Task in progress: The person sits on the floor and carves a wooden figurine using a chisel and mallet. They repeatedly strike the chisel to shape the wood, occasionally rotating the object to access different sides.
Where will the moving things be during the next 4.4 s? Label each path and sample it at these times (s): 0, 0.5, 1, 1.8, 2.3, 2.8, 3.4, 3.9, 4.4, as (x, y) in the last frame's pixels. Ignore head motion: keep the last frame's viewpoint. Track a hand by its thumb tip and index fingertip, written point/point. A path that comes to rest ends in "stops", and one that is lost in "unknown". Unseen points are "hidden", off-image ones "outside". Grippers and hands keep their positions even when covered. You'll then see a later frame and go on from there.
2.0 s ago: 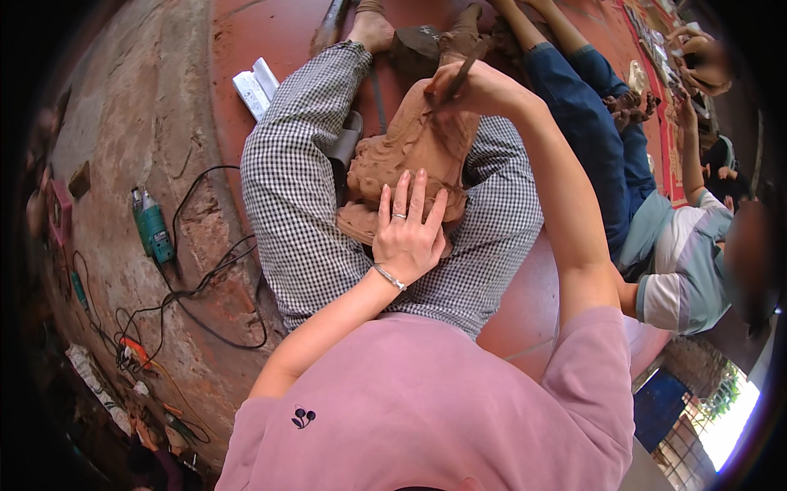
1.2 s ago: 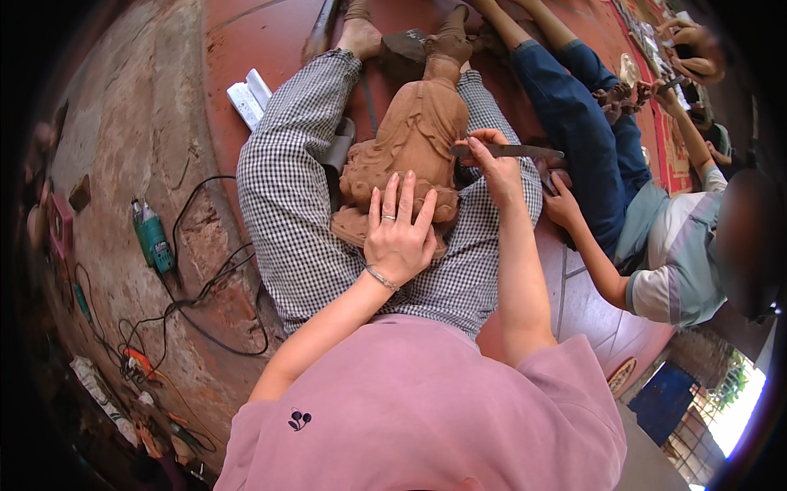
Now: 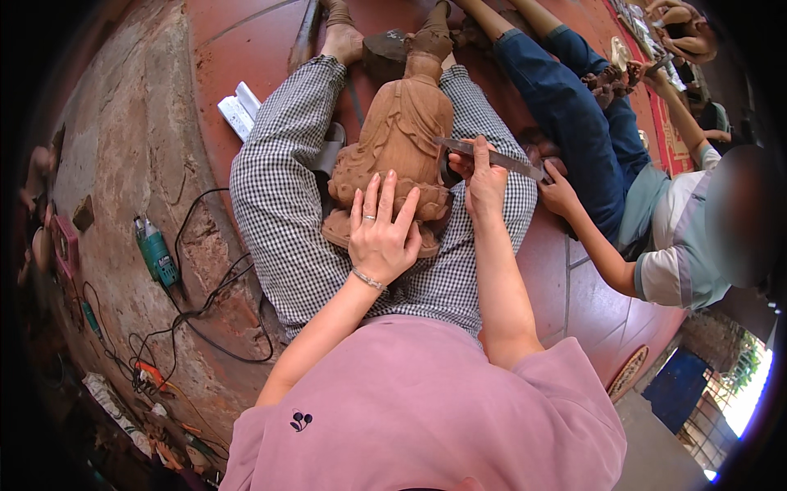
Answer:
flat metal carving blade: (487, 156) (481, 157) (456, 115) (390, 104) (387, 118) (440, 176) (464, 149) (467, 156) (461, 165)
left hand: (409, 225)/(416, 189) (405, 223)/(412, 188) (367, 213)/(375, 178) (365, 211)/(370, 176) unknown
right hand: (476, 138)/(463, 136) (444, 143)/(445, 136) (425, 139)/(424, 130) (414, 138)/(399, 128) (404, 135)/(391, 125) (451, 212)/(435, 167) (475, 153)/(436, 136) (423, 139)/(424, 132) (417, 144)/(420, 137)

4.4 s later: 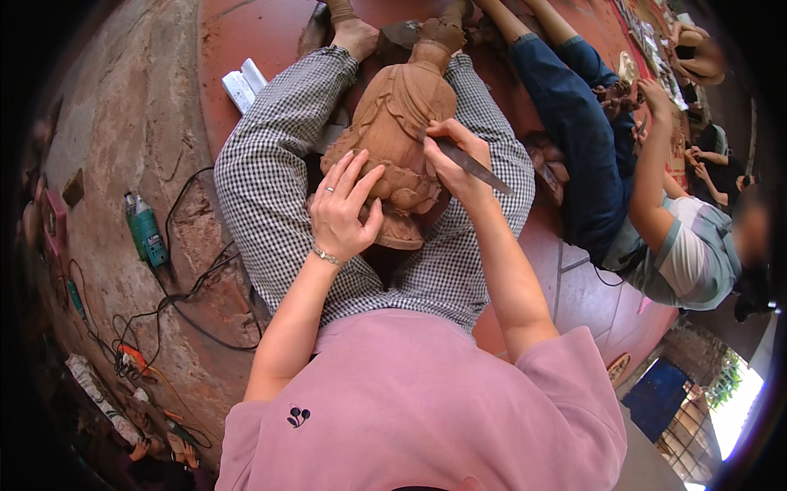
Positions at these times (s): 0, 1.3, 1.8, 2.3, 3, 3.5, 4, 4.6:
flat metal carving blade: (467, 163) (465, 156) (473, 151) (463, 153) (452, 157) (447, 155) (453, 164) (442, 160)

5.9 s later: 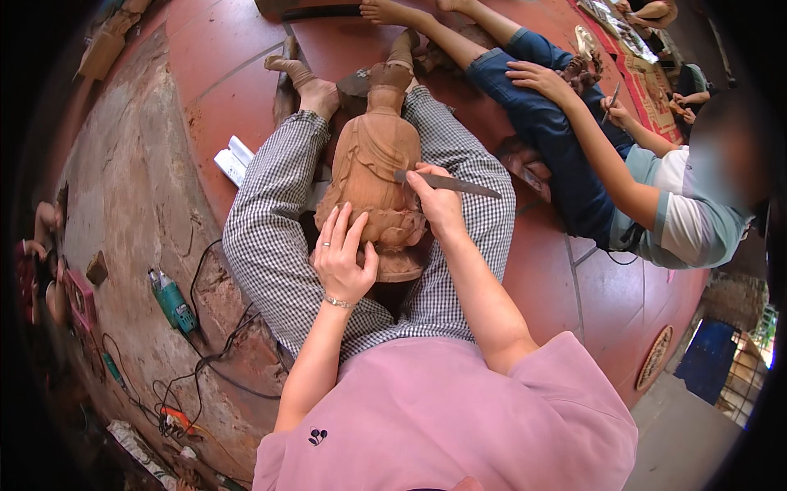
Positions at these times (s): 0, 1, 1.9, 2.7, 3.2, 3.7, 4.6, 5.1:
flat metal carving blade: (448, 183) (461, 180) (459, 180) (460, 176) (459, 163) (448, 148) (456, 149) (463, 159)
right hand: (409, 175)/(411, 176) (421, 172)/(419, 173) (417, 173)/(418, 169) (417, 168)/(415, 169) (420, 150)/(419, 151) (408, 140)/(409, 145) (415, 143)/(415, 141) (423, 150)/(422, 145)

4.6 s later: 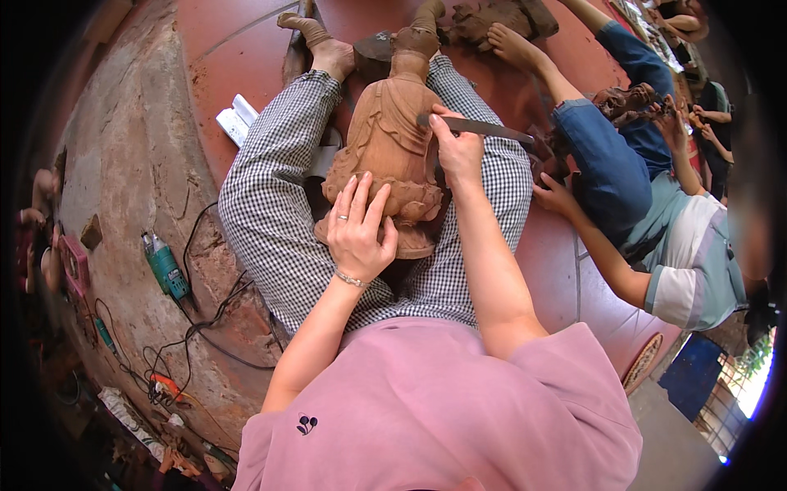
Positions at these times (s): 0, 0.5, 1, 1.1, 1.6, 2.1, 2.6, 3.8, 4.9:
flat metal carving blade: (476, 126) (481, 137) (487, 133) (486, 122) (398, 102) (388, 80) (394, 119) (374, 113) (468, 141)
right hand: (432, 115)/(433, 113) (440, 123)/(439, 118) (444, 126)/(443, 125) (444, 117)/(441, 120) (414, 123)/(402, 114) (399, 109)/(395, 97) (411, 140)/(389, 127) (396, 138)/(378, 123) (415, 155)/(415, 150)

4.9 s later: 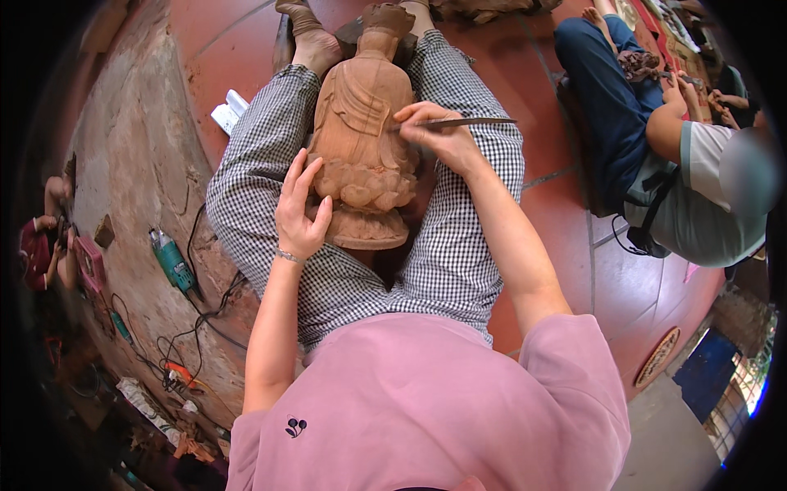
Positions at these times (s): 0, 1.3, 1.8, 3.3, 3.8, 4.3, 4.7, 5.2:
flat metal carving blade: (457, 122) (437, 117) (455, 124) (447, 124) (441, 127) (441, 113) (444, 120) (400, 117)
right hand: (400, 140)/(401, 134) (394, 150)/(397, 139) (396, 140)/(399, 134) (400, 145)/(403, 143) (401, 157)/(402, 148) (392, 135)/(395, 133) (395, 142)/(396, 135) (390, 143)/(391, 135)

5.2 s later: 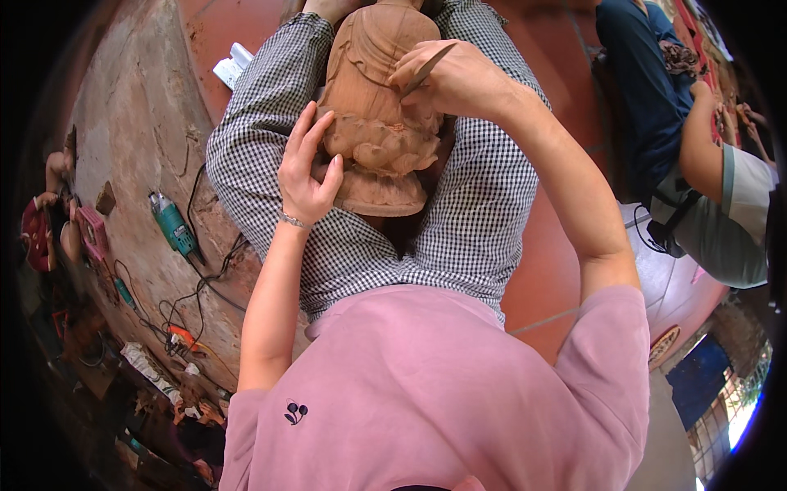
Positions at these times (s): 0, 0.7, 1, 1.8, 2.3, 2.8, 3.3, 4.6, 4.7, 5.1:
flat metal carving blade: (425, 70) (440, 59) (438, 50) (515, 76) (475, 103) (464, 72) (467, 67) (502, 96) (483, 103) (475, 75)
right hand: (413, 99)/(414, 89) (411, 96)/(411, 85) (410, 90)/(412, 82) (448, 69)/(448, 72) (421, 127)/(431, 116) (410, 114)/(414, 101) (409, 97)/(416, 90) (434, 87)/(438, 91) (416, 103)/(428, 106) (409, 91)/(431, 48)

